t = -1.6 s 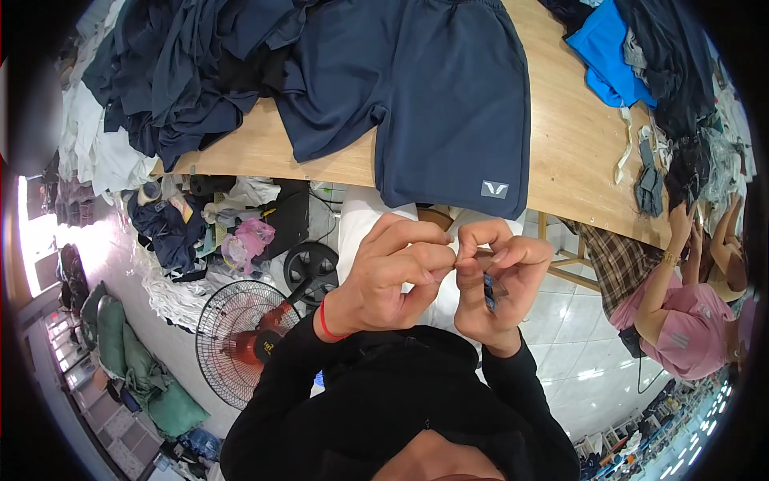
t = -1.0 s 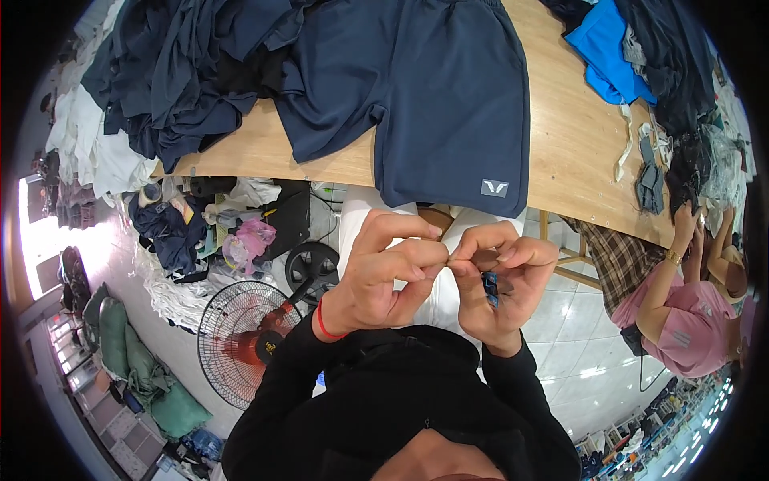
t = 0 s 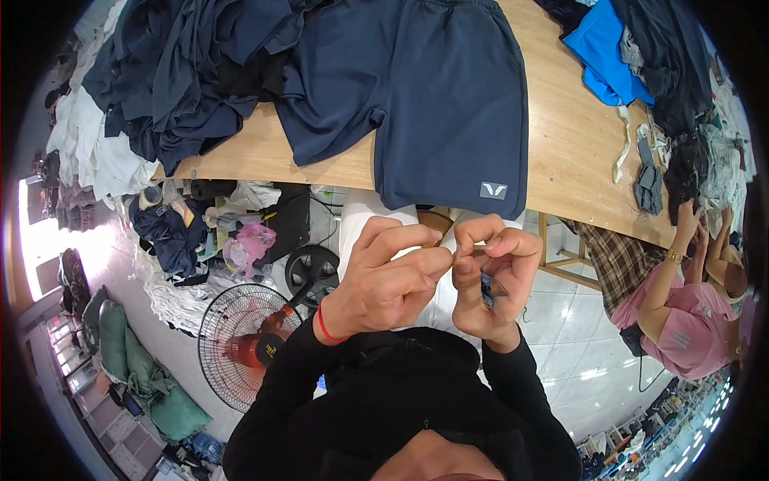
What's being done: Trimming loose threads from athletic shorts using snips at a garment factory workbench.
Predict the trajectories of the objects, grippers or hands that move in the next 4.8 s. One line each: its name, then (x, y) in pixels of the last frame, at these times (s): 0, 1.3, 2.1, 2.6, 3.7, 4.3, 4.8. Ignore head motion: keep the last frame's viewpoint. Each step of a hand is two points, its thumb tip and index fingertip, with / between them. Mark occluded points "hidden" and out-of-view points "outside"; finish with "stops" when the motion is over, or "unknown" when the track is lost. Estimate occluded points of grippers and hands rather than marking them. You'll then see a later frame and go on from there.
blue-handled thread snips: (488, 287) (556, 232) (548, 204) (566, 161) stops
left hand: (435, 271)/(419, 283) (346, 204)/(359, 226) (343, 225)/(354, 224) (301, 125)/(287, 111) (318, 114)/(306, 100) stops
right hand: (450, 261)/(489, 247) (539, 210)/(534, 203) (532, 191)/(532, 182) (562, 162)/(568, 162) stops

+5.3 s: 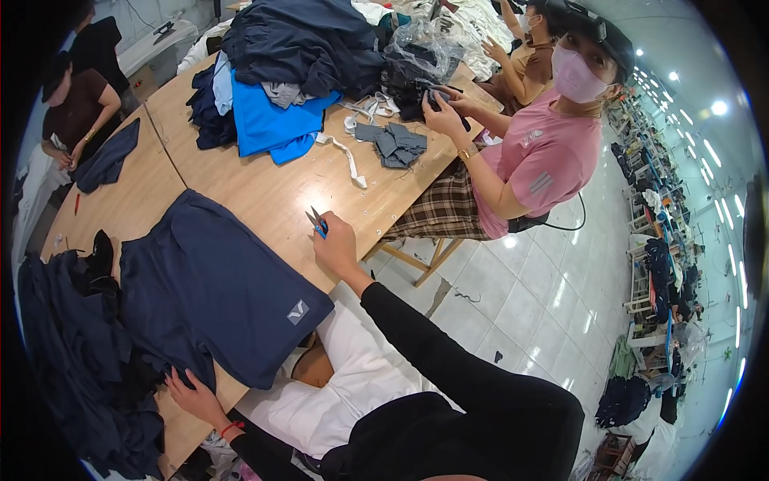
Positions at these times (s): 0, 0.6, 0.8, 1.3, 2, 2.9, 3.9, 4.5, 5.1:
navy athletic shorts: (213, 286) (213, 286) (213, 286) (213, 286) (214, 295) (205, 291) (215, 298) (225, 310) (212, 305)
blue-handled thread snips: (317, 222) (317, 225) (329, 220) (377, 285) (351, 302) (305, 284) (342, 279) (350, 284) (335, 294)
left hand: (184, 372)/(172, 369) (182, 372)/(170, 369) (179, 393)/(169, 391) (280, 391)/(262, 386) (274, 389)/(261, 382) (224, 381)/(208, 369) (225, 408)/(220, 393) (209, 427)/(201, 410) (274, 371)/(284, 358)
right hand: (317, 230)/(321, 223) (316, 230)/(319, 222) (325, 226)/(329, 219) (360, 283)/(360, 273) (345, 304)/(334, 294) (309, 278)/(308, 269) (328, 274)/(326, 280) (331, 288)/(324, 285) (309, 305)/(302, 299)

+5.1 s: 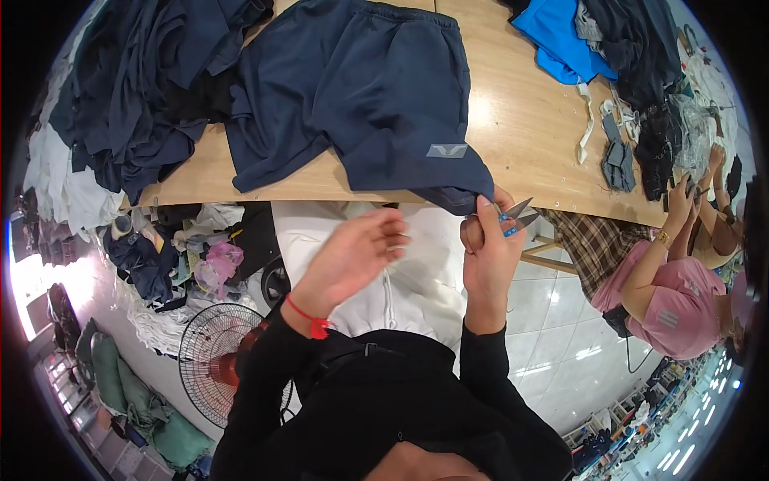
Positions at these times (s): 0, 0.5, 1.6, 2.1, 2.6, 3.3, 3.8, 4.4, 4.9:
blue-handled thread snips: (513, 220) (513, 243) (506, 245) (502, 226) (459, 245) (461, 241) (462, 239) (471, 243) (460, 246)
left hand: (379, 216)/(398, 214) (439, 209)/(455, 225) (419, 192)/(431, 188) (418, 196)/(416, 182) (423, 223)/(402, 189) (425, 226)/(401, 193) (425, 225)/(404, 191) (424, 223)/(404, 192) (423, 227)/(404, 199)
right hand: (483, 201)/(479, 188) (483, 221)/(486, 208) (484, 227)/(484, 210) (478, 231)/(506, 195) (444, 254)/(475, 229) (444, 251)/(474, 232) (443, 251)/(474, 229) (449, 249)/(482, 227) (436, 249)/(462, 238)

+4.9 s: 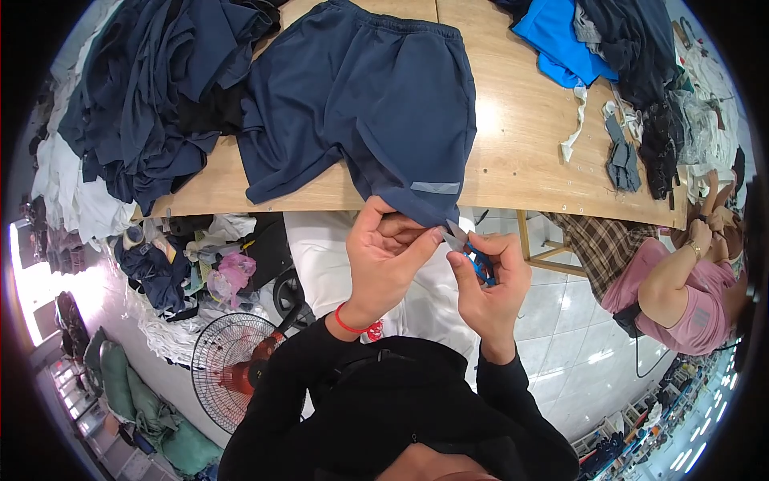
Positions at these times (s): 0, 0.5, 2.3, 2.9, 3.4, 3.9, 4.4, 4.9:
blue-handled thread snips: (470, 251) (470, 251) (473, 251) (469, 230) (484, 246) (455, 268) (488, 255) (474, 255)
left hand: (434, 234)/(415, 207) (432, 232)/(413, 205) (370, 186)/(396, 168) (364, 194)/(398, 192) (393, 193)/(423, 197) (399, 225)/(424, 239) (397, 218)/(434, 213) (398, 213)/(433, 214)
right hand: (447, 255)/(472, 243) (449, 254)/(473, 244) (443, 245)/(456, 216) (447, 216)/(450, 205) (460, 228)/(464, 211) (434, 227)/(443, 215) (468, 224)/(475, 227) (447, 219)/(456, 205)

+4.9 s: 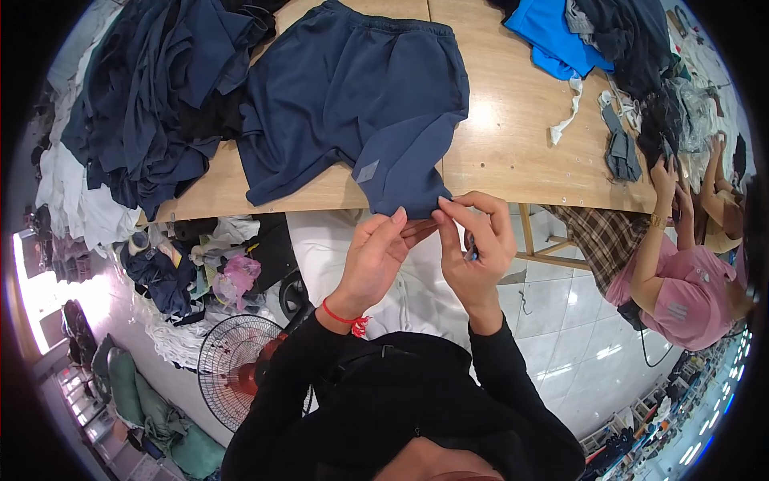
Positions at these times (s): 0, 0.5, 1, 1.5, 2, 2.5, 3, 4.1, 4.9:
navy athletic shorts: (358, 105) (358, 105) (357, 106) (357, 106) (357, 106) (357, 105) (356, 105) (364, 111) (377, 112)
blue-handled thread snips: (471, 248) (481, 222) (461, 230) (461, 228) (462, 228) (463, 225) (477, 221) (569, 207) (541, 215)
left hand: (395, 208)/(429, 209) (381, 200)/(418, 197) (382, 204)/(414, 212) (385, 205)/(416, 216) (388, 207)/(418, 217) (388, 205)/(419, 213) (385, 203)/(418, 211) (479, 303)/(498, 273) (399, 219)/(387, 201)
right hand: (444, 213)/(451, 198) (468, 225)/(483, 207) (438, 230)/(461, 219) (441, 228)/(462, 221) (442, 227)/(463, 224) (443, 224)/(466, 219) (453, 215)/(474, 207) (564, 193)/(546, 192) (525, 202)/(528, 198)

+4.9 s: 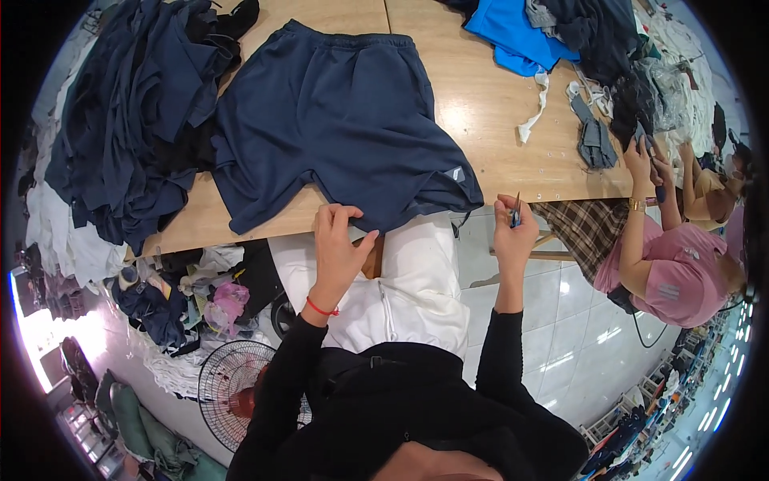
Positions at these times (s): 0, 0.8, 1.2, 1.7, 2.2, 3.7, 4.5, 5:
navy athletic shorts: (339, 132) (334, 141) (333, 152) (318, 143) (307, 140) (305, 143) (305, 143) (312, 132)
blue-handled thread snips: (515, 213) (495, 197) (503, 212) (501, 198) (512, 195) (415, 243) (409, 240) (486, 140)
left hand: (374, 234)/(360, 217) (284, 210)/(299, 204) (247, 214)/(255, 228) (241, 210)/(271, 184) (262, 211)/(289, 174) (366, 239)/(337, 176) (362, 240)/(341, 176) (313, 227)/(310, 204)
right hand: (498, 202)/(501, 197) (483, 193)/(483, 199) (478, 206)/(476, 220) (493, 194)/(489, 189) (495, 188)/(488, 186) (396, 246)/(413, 239) (395, 247)/(413, 233) (459, 134)/(464, 129)

